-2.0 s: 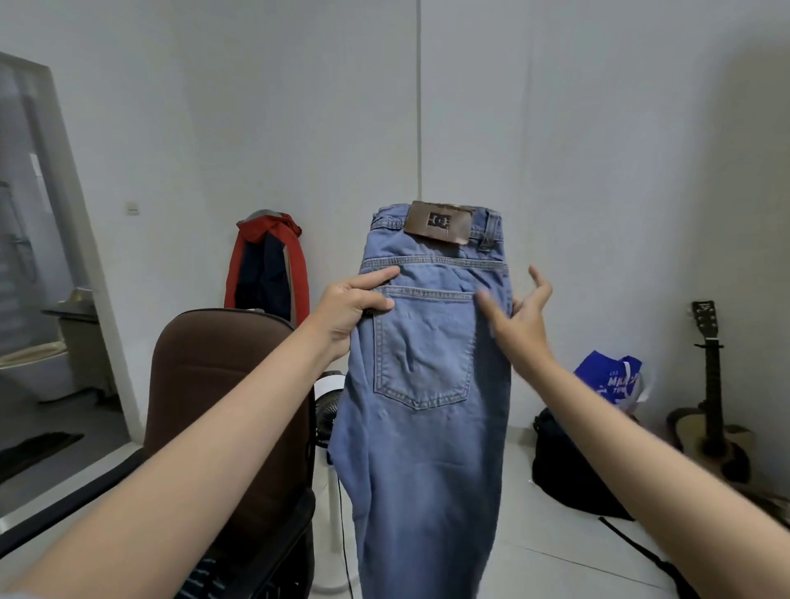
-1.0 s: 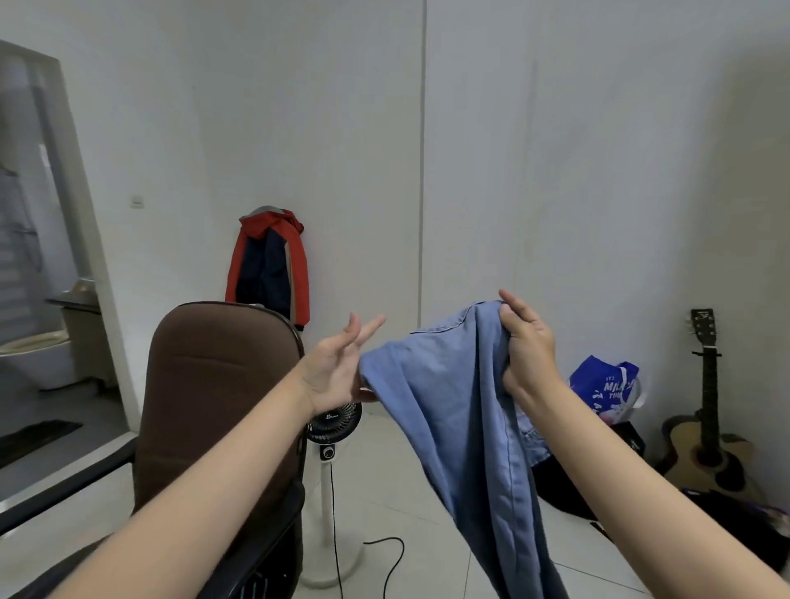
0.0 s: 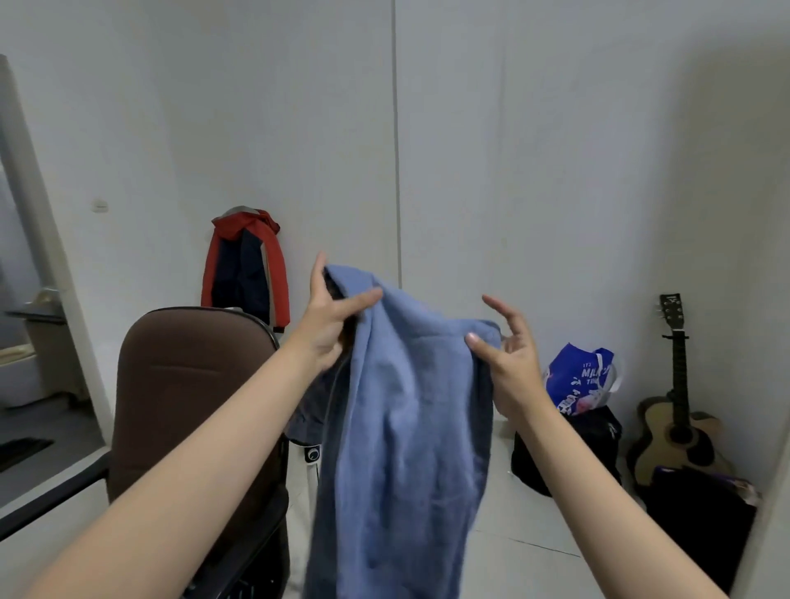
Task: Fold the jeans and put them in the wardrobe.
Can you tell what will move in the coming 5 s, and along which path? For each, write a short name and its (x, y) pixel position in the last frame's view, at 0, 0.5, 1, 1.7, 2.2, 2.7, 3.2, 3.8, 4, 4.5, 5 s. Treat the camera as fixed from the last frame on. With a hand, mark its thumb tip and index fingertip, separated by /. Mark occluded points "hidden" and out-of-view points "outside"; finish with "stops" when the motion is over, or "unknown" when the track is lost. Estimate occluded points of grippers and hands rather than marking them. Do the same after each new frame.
light blue jeans: (405, 432) (467, 417) (440, 419) (439, 446) (437, 460) (450, 440) (456, 416) (427, 442) (431, 448) (441, 439) (433, 444)
left hand: (380, 297)/(331, 253) (378, 326)/(342, 290) (378, 316)/(378, 282) (364, 325)/(367, 292) (392, 303)/(383, 270) (383, 307)/(389, 284) (383, 282)/(372, 249) (371, 305)/(363, 297) (367, 324)/(356, 319) (374, 327)/(357, 274) (376, 296)/(371, 282)
right hand: (463, 338)/(478, 299) (473, 296)/(494, 255) (525, 312)/(541, 277) (488, 309)/(507, 275) (517, 294)/(538, 286) (512, 308)/(520, 276) (531, 266)/(543, 258) (503, 324)/(508, 311) (503, 328)/(512, 319) (487, 322)/(504, 271) (513, 320)/(534, 281)

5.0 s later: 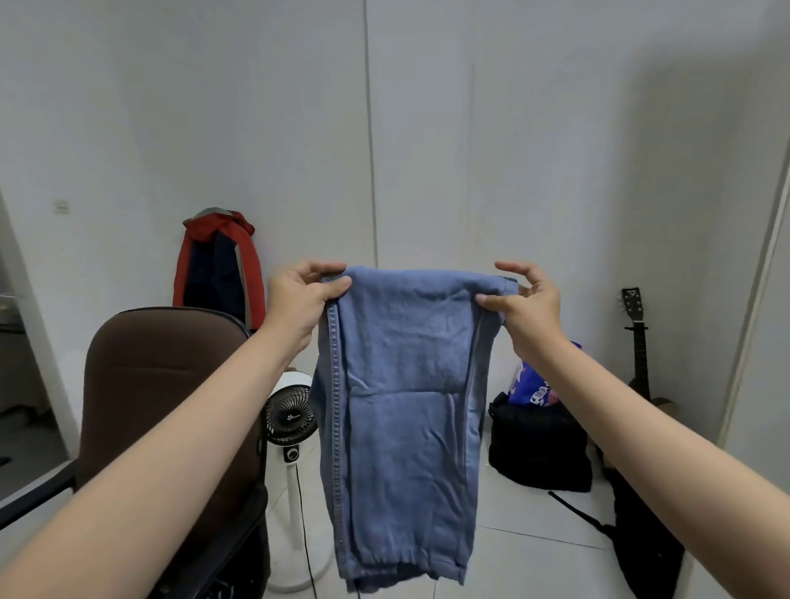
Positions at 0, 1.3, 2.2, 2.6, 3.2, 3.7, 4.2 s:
light blue jeans: (405, 420) (405, 407) (423, 355) (422, 351) (415, 375) (361, 371) (338, 389)
left hand: (349, 283)/(344, 270) (335, 280)/(330, 258) (300, 333)/(319, 323) (352, 328)/(358, 312) (366, 325)/(365, 271) (332, 289)/(347, 233) (290, 287)/(299, 235)
right hand: (476, 303)/(494, 267) (478, 276)/(481, 270) (419, 237)/(412, 209) (440, 214)/(444, 184) (481, 245)/(512, 214) (459, 371)/(485, 298) (404, 375)/(389, 356)

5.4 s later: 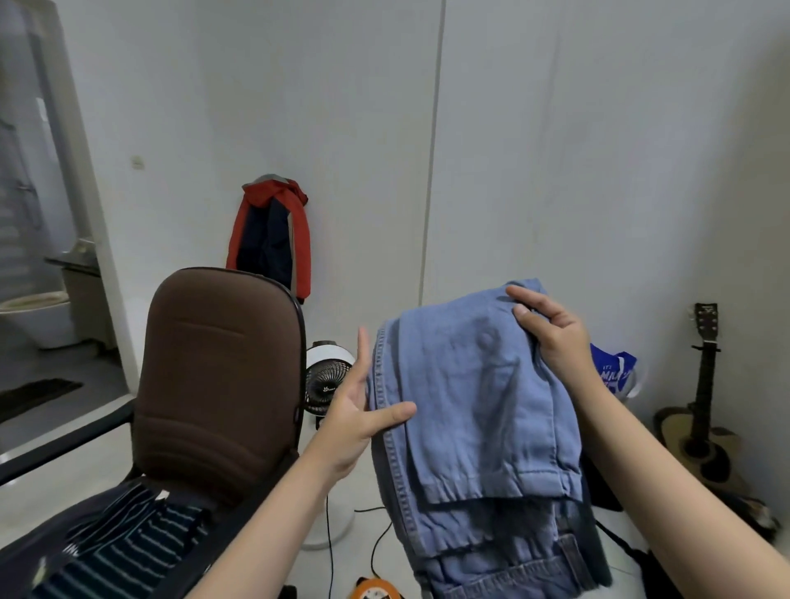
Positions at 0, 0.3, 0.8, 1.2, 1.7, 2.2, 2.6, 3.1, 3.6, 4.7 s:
light blue jeans: (479, 438) (464, 457) (447, 441) (448, 448) (471, 446) (489, 403) (481, 433) (472, 472) (425, 414) (449, 432)
left hand: (417, 409)/(368, 328) (414, 404)/(422, 370) (405, 355)/(404, 343) (407, 331)/(400, 316) (409, 350)/(402, 318) (391, 345)/(399, 327) (375, 344)/(368, 329) (426, 378)/(442, 391) (435, 410)/(423, 381) (367, 395)/(339, 372)
right hand: (511, 306)/(508, 290) (521, 323)/(513, 309) (506, 360)/(527, 318) (513, 368)/(530, 337) (542, 348)/(554, 338) (523, 343)/(548, 311) (496, 354)/(505, 339) (467, 433)/(471, 423) (468, 437)/(499, 384) (494, 434)/(504, 409)

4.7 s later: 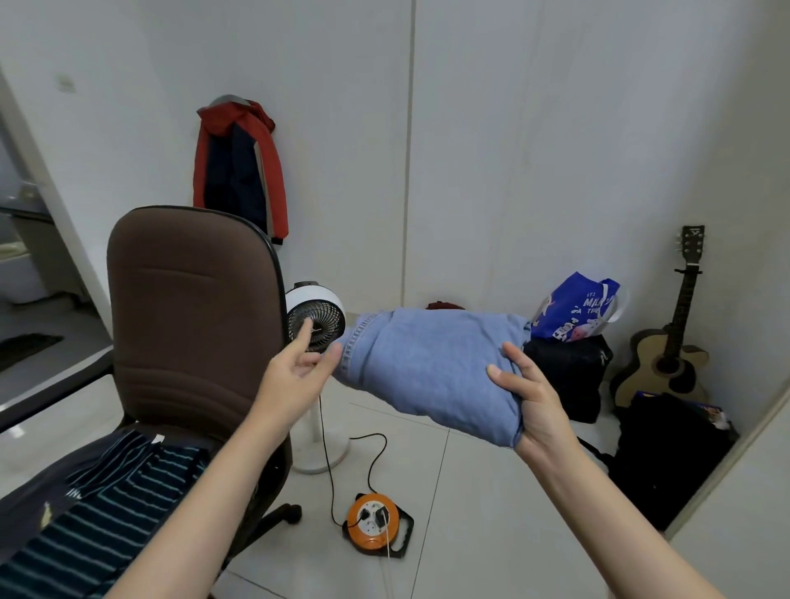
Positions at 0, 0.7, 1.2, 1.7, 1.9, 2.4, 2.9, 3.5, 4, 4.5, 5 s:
light blue jeans: (434, 371) (468, 394) (580, 486) hidden hidden hidden hidden hidden hidden hidden hidden
left hand: (345, 338)/(314, 315) (402, 403)/(414, 363) (488, 459)/(518, 416) outside unknown
right hand: (481, 370)/(492, 345) (524, 402)/(529, 372) (655, 532)/(699, 493) unknown

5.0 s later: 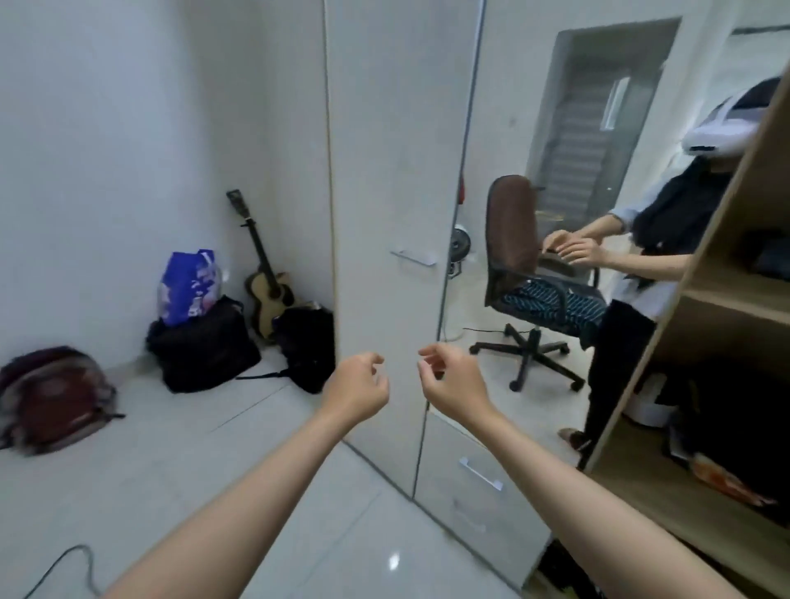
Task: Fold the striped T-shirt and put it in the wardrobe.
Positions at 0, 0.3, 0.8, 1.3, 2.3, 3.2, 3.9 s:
left hand: (384, 370)/(382, 357) (137, 491)/(136, 473) outside outside outside unknown
right hand: (421, 364)/(419, 359) (183, 463)/(181, 456) outside outside outside outside unknown

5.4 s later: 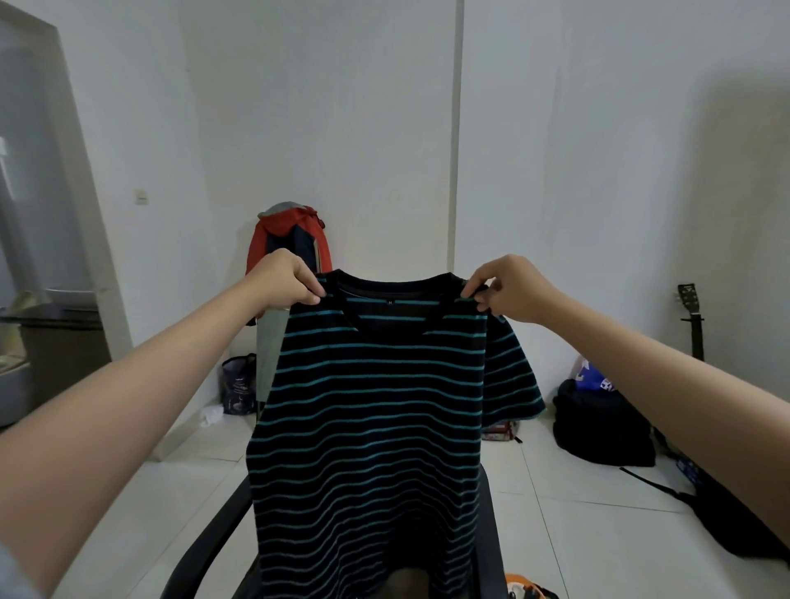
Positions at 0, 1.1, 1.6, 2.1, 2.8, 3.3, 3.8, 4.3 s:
black T-shirt with teal stripes: (377, 432) (383, 457) (376, 445) (370, 446) (404, 432) (424, 420) (430, 434) (383, 448)
left hand: (319, 303)/(325, 296) (321, 309)/(327, 301) (308, 304)/(314, 295) (299, 298)/(308, 293) (317, 334)/(318, 330) (351, 358)/(366, 360) (354, 325)/(351, 319) (316, 291)/(322, 280)
right hand: (488, 293)/(470, 299) (470, 315)/(477, 309) (467, 306)/(463, 294) (458, 287)/(453, 282) (475, 286)/(472, 281) (477, 265)/(472, 259) (489, 271)/(499, 262) (471, 293)/(496, 269)

